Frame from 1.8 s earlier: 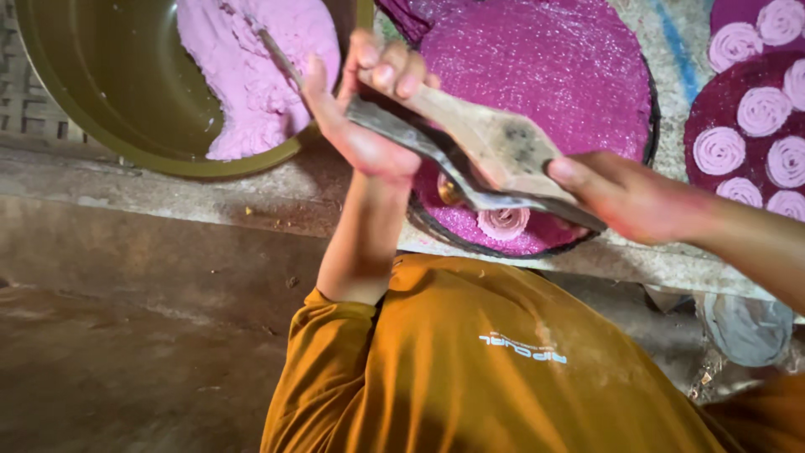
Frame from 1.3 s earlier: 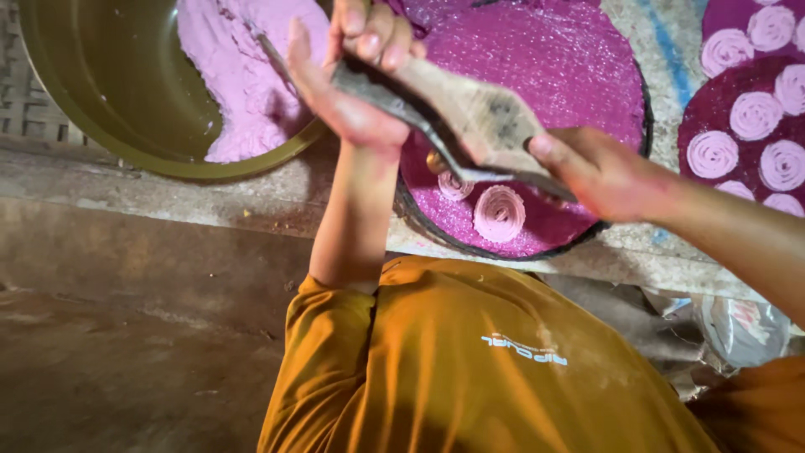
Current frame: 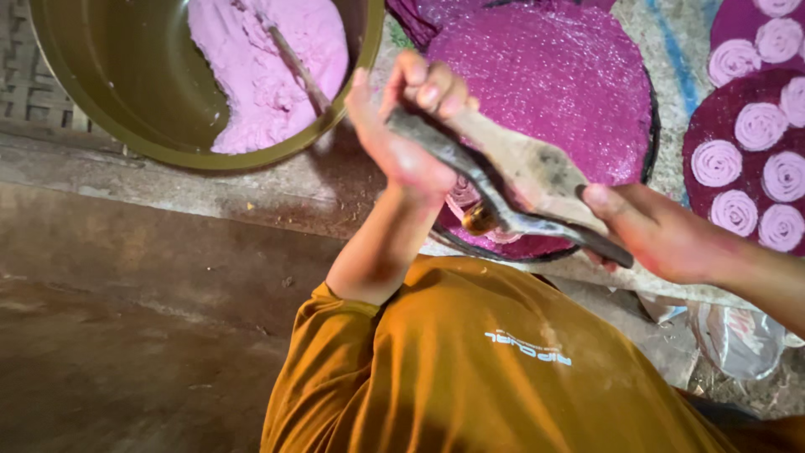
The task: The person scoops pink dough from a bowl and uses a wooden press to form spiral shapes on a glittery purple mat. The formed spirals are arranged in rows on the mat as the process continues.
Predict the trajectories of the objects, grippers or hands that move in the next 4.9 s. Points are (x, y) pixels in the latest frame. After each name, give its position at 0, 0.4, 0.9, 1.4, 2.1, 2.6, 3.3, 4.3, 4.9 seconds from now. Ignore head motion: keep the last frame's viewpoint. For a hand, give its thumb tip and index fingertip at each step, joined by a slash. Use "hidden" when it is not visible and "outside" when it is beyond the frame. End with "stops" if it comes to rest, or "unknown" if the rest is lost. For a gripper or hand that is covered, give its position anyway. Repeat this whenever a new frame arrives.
wooden dough press with brass nozzle: (518, 180) (503, 138) (516, 186) (553, 156) (572, 107) (590, 110) (626, 148) (674, 160) (675, 159)
left hand: (357, 70)/(410, 91) outside/(390, 8) (371, 42)/(423, 73) (438, 22)/(478, 47) (487, 100)/(505, 86) (486, 150)/(493, 116) (456, 150)/(462, 124) (452, 141)/(451, 138) (429, 192)/(460, 162)
right hand: (585, 187)/(585, 247) (580, 158)/(574, 210) (587, 200)/(559, 249) (618, 183)/(600, 238) (630, 148)/(596, 185) (647, 153)/(585, 160) (682, 203)/(602, 183) (707, 227)/(623, 213) (701, 235)/(617, 212)

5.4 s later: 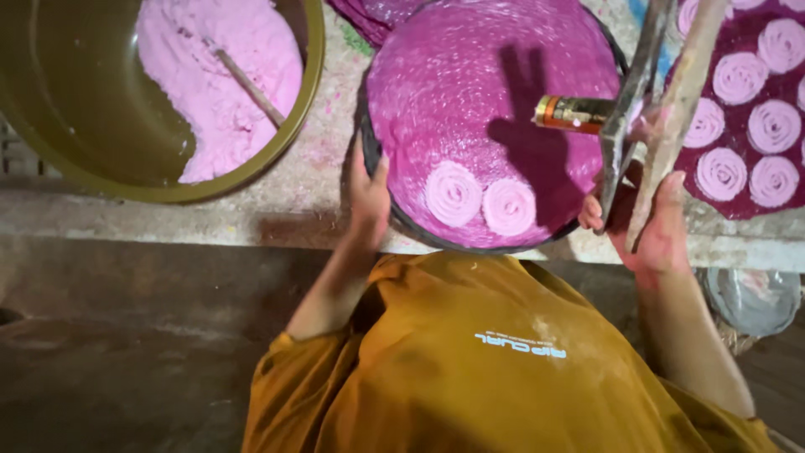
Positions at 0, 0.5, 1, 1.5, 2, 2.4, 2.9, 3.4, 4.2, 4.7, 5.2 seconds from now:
wooden dough press with brass nozzle: (654, 111) (626, 114) (646, 117) (500, 123) (462, 115) (473, 114) (465, 119) (449, 91) (437, 93) (514, 91) (582, 111)
left hand: (386, 158)/(360, 129) (450, 193)/(464, 160) (446, 196)/(463, 167) (386, 36)/(411, 33) (357, 56)/(373, 70) (361, 48)/(378, 67) (338, 35)/(356, 61) outside/(340, 28) (303, 0)/(318, 28) outside/(408, 23) outside/(460, 15)
right hand: (692, 175)/(611, 181) (667, 168)/(592, 176) (684, 169)/(610, 167) (553, 128)/(539, 178) (507, 120)/(517, 131) (530, 117)/(537, 130) (522, 122)/(530, 154) (507, 92)/(511, 119) (496, 93)/(507, 128) (577, 95)/(598, 149) (686, 131)/(690, 183)

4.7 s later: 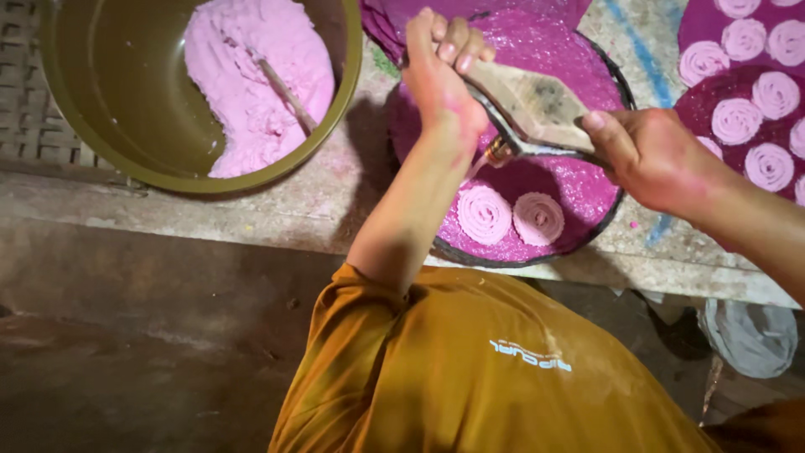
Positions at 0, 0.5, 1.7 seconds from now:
wooden dough press with brass nozzle: (531, 111) (599, 133) (476, 70)
left hand: (428, 8)/(436, 39) outside/(495, 34) (383, 5)/(423, 38)
right hand: (590, 118)/(605, 171) (691, 158)/(691, 207) (531, 82)/(536, 121)

